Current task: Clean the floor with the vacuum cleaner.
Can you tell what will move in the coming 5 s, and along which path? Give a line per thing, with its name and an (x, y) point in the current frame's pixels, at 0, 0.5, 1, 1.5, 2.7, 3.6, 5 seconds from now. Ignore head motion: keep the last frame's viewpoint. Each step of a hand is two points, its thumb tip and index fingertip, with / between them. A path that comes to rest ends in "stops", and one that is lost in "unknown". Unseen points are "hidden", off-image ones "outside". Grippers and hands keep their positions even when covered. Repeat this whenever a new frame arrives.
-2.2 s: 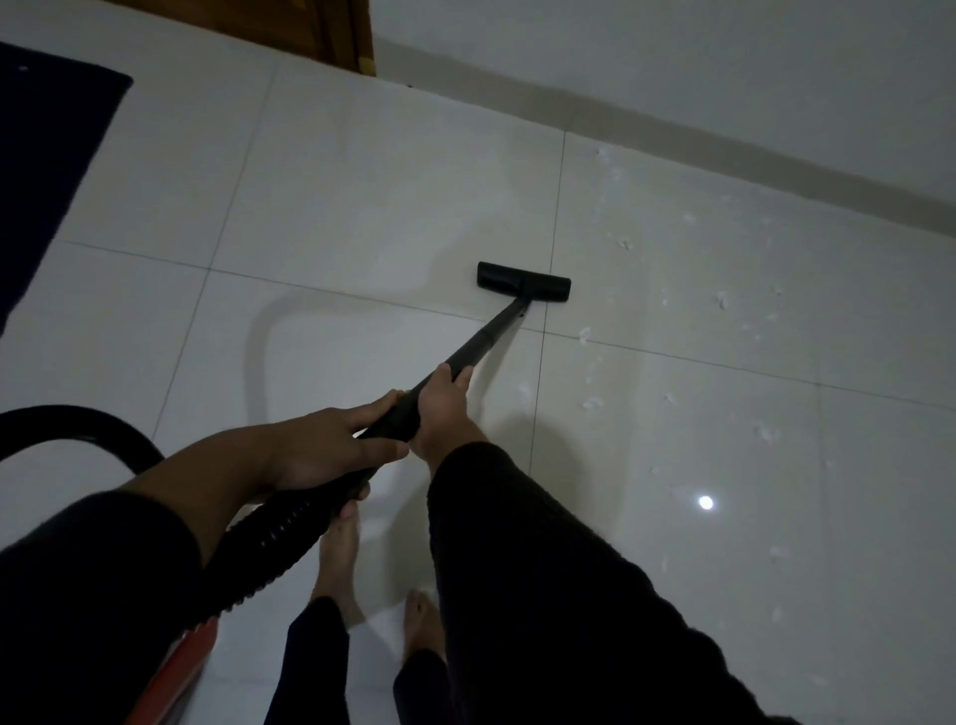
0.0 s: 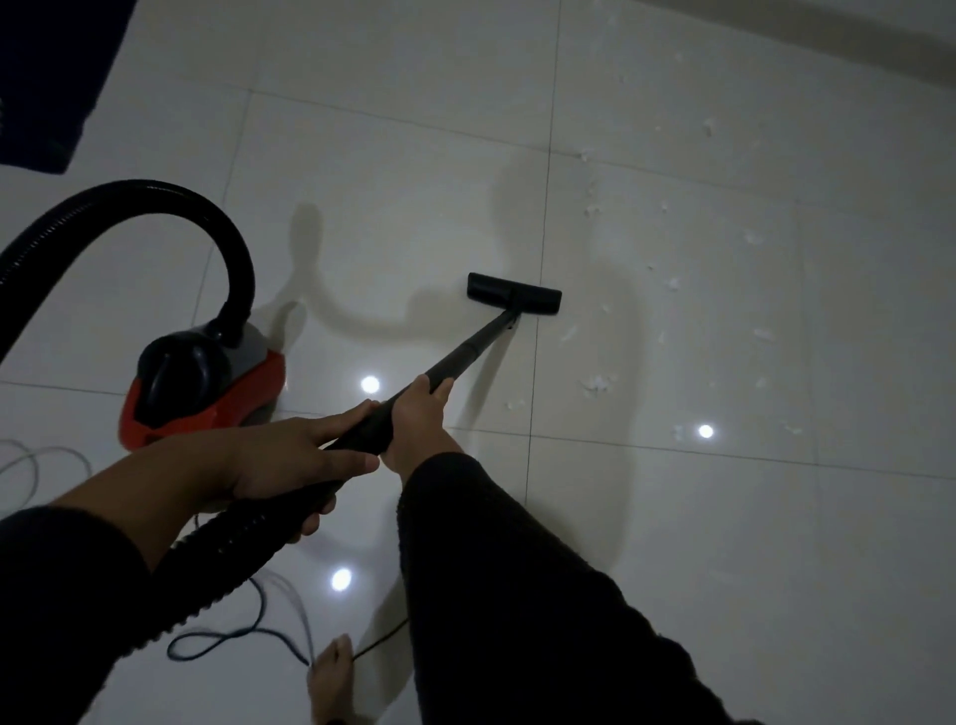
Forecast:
black vacuum wand with floor nozzle and hose: (441, 372) (331, 552) (328, 632) (440, 668) (601, 517) (602, 343) (614, 95)
left hand: (377, 453)/(379, 388) (226, 652)/(271, 550) outside/(236, 653) outside/(372, 684) (578, 641)/(560, 553) (593, 418)/(575, 365) (607, 124)/(592, 102)

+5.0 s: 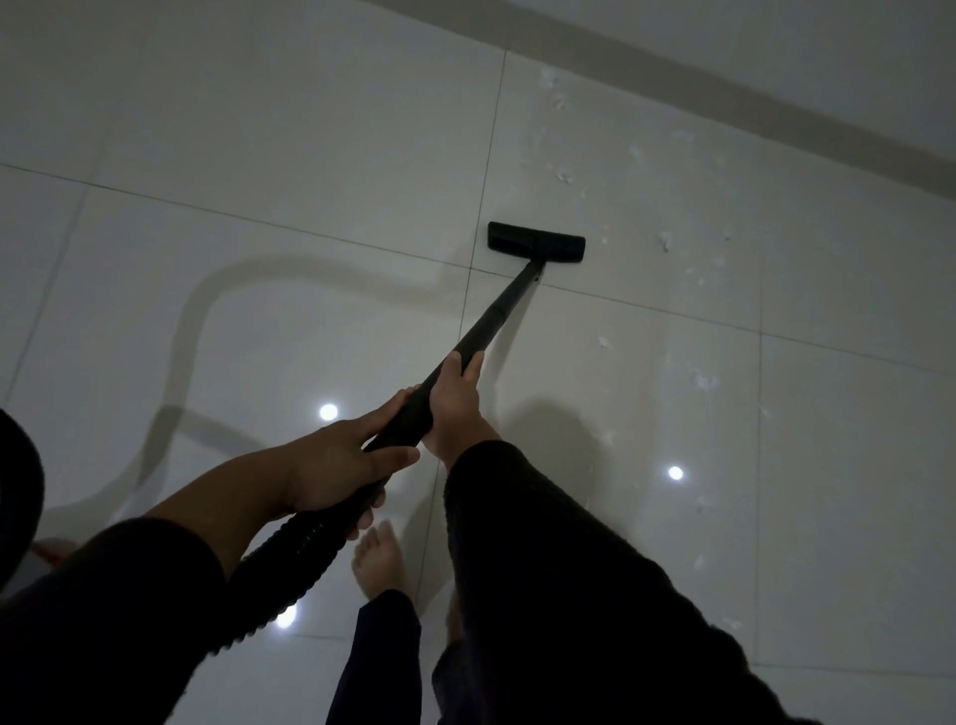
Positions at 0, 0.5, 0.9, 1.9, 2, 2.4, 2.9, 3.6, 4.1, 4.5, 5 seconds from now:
black vacuum wand with floor nozzle and hose: (469, 345) (499, 214) (512, 134) outside outside outside (643, 27) (652, 106) (619, 180) (646, 223) (692, 292)
left hand: (419, 449)/(419, 380) (463, 286)/(455, 236) (485, 189)/(471, 148) outside outside (542, 0)/outside (627, 48)/(607, 31) (637, 129)/(619, 106) (595, 215)/(581, 184) (634, 273)/(611, 235) (690, 355)/(661, 309)
right hand: (449, 354)/(475, 350) (478, 236)/(501, 238) (490, 157)/(509, 167) (480, 4)/(503, 29) (489, 1)/(511, 27) (551, 12)/(569, 35) (619, 47)/(632, 67) (629, 124)/(641, 141) (597, 195)/(612, 209) (620, 239)/(637, 246) (663, 298)/(675, 301)

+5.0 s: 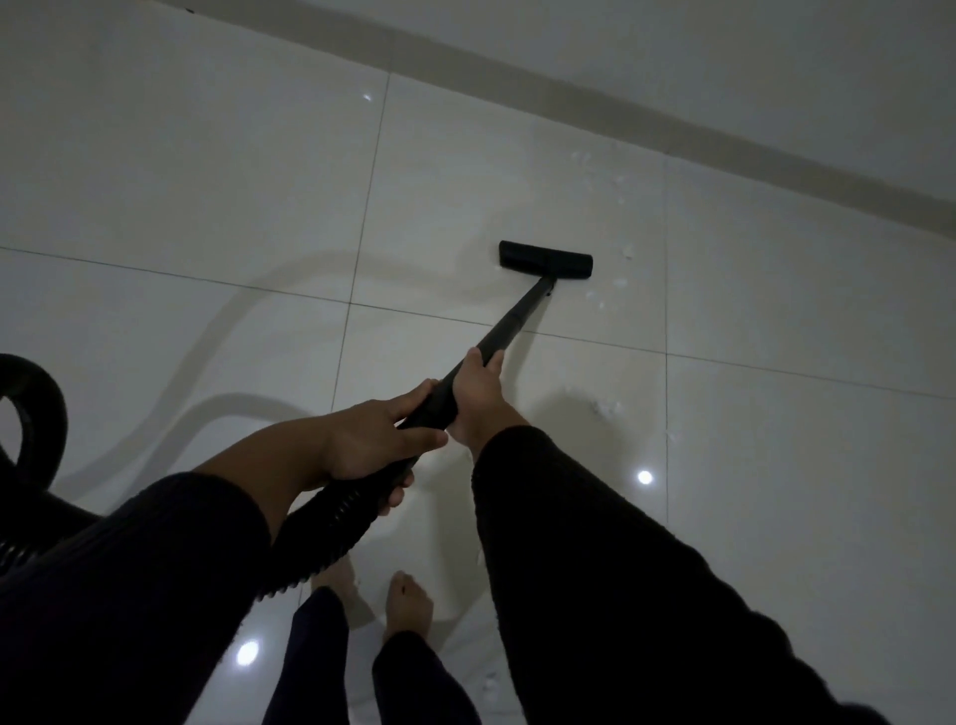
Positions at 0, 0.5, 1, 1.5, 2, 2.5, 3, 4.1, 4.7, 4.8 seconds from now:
black vacuum wand with floor nozzle and hose: (487, 347) (444, 408) (392, 564) outside outside outside outside outside outside outside
left hand: (447, 433)/(440, 372) (398, 537)/(396, 454) outside/(321, 621) outside outside outside outside outside outside outside
right hand: (470, 352)/(499, 350) (422, 409)/(455, 398) (377, 551)/(419, 527) outside/(365, 708) outside outside outside outside outside outside

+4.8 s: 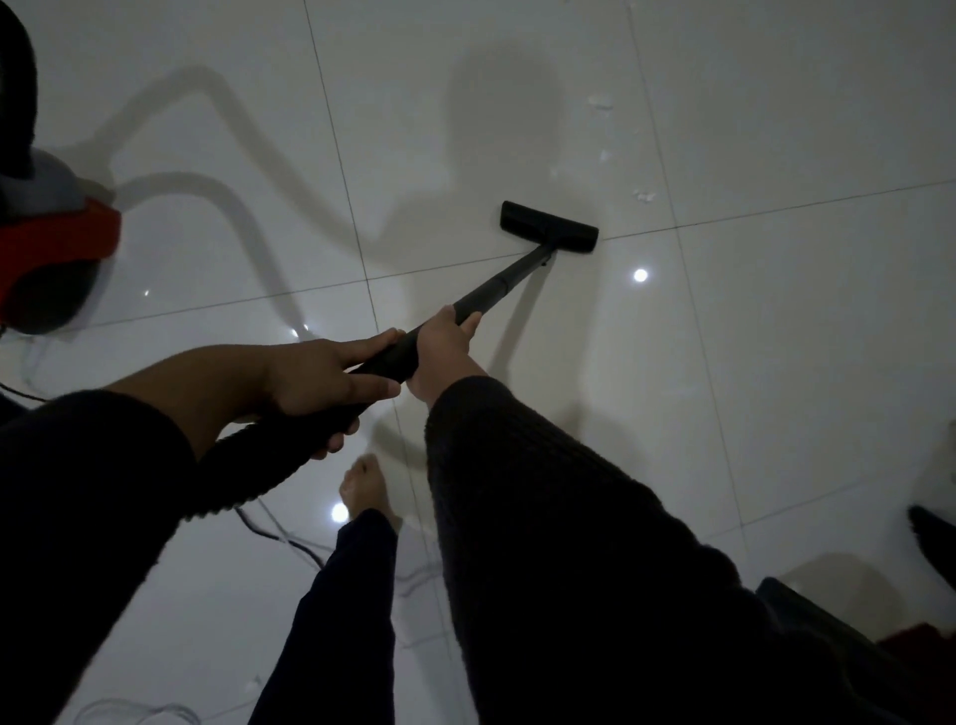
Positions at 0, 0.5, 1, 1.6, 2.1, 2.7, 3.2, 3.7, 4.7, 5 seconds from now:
black vacuum wand with floor nozzle and hose: (463, 308) (626, 295) (657, 264) (610, 236) (603, 198) (642, 162) (687, 80) (662, 3) outside outside
left hand: (398, 383)/(403, 323) (603, 367)/(581, 316) (646, 337)/(619, 288) (594, 307)/(568, 261) (575, 262)/(554, 215) (634, 215)/(603, 179) (700, 131)/(655, 104) (672, 41)/(635, 20) outside outside
right hand: (441, 315)/(465, 311) (598, 300)/(616, 299) (633, 270)/(645, 267) (586, 241)/(604, 240) (567, 210)/(593, 210) (611, 178)/(627, 182) (658, 101)/(665, 105) (632, 24)/(643, 33) outside outside

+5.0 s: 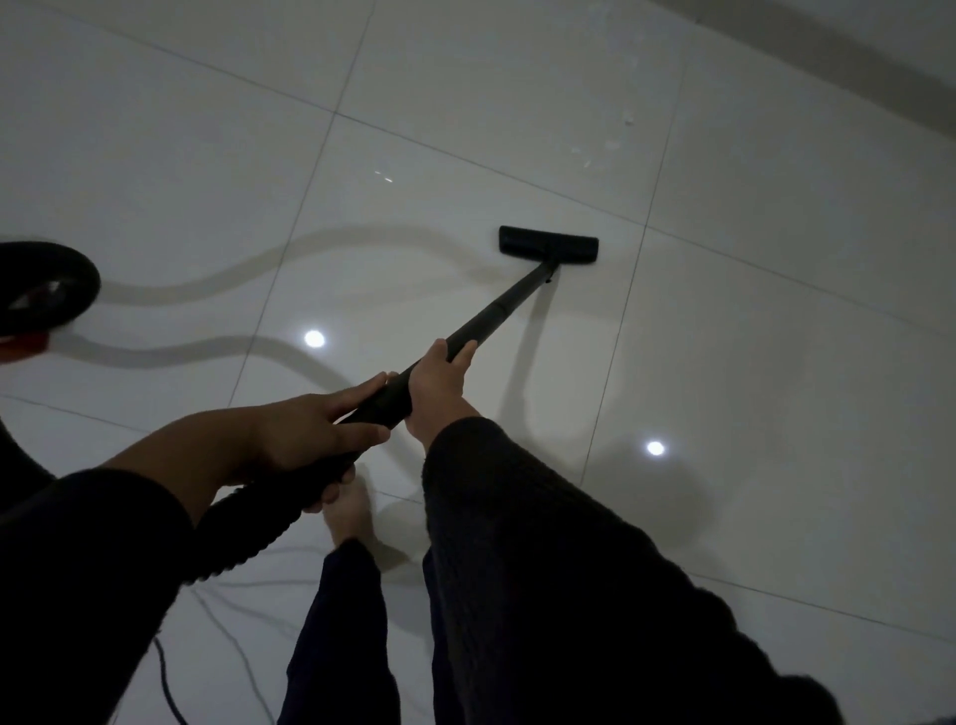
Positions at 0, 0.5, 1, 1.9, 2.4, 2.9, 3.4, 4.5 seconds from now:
black vacuum wand with floor nozzle and hose: (457, 342) (440, 214) (486, 120) outside outside outside outside outside
left hand: (389, 432)/(394, 367) (371, 268)/(386, 225) (419, 148)/(432, 125) outside outside outside outside outside
right hand: (441, 344)/(471, 339) (429, 222)/(461, 232) (472, 133)/(504, 151) (438, 1)/(470, 33) outside outside outside outside

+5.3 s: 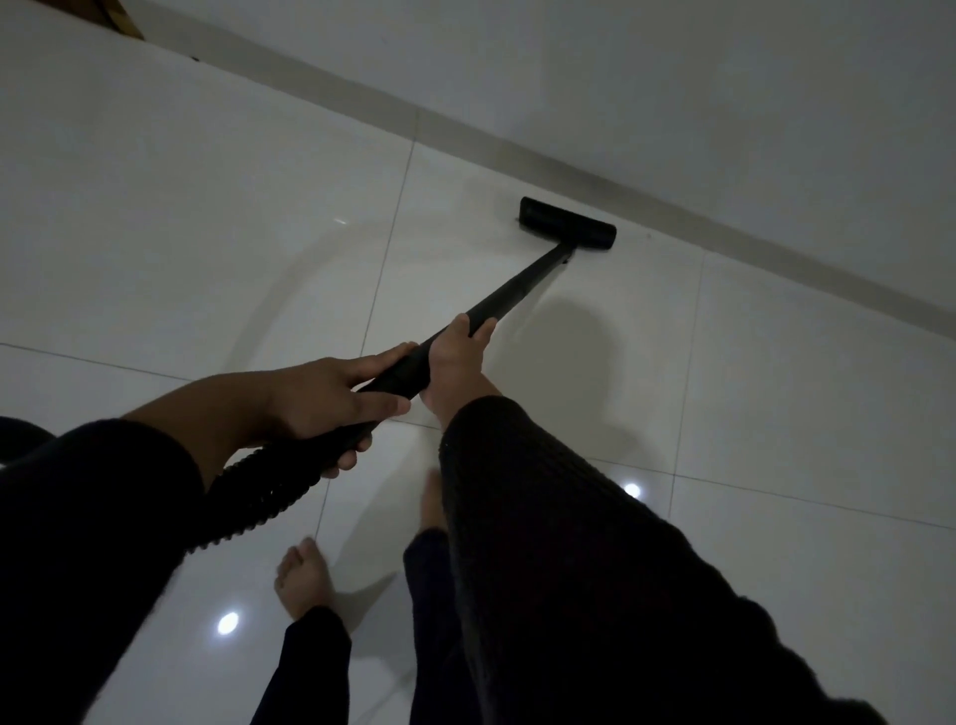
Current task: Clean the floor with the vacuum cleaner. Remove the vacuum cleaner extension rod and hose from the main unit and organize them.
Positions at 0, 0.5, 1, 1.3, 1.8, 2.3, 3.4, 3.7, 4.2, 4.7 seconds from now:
black vacuum wand with floor nozzle and hose: (475, 317) (488, 292) (335, 294) (135, 296) outside outside outside outside outside outside
left hand: (408, 401)/(419, 338) (421, 368)/(429, 311) (228, 390)/(260, 319) outside/(80, 279) outside outside outside outside outside outside
right hand: (461, 316)/(491, 315) (473, 294)/(500, 296) (326, 305)/(372, 307) (159, 256)/(216, 247) (60, 251)/outside outside outside outside outside outside

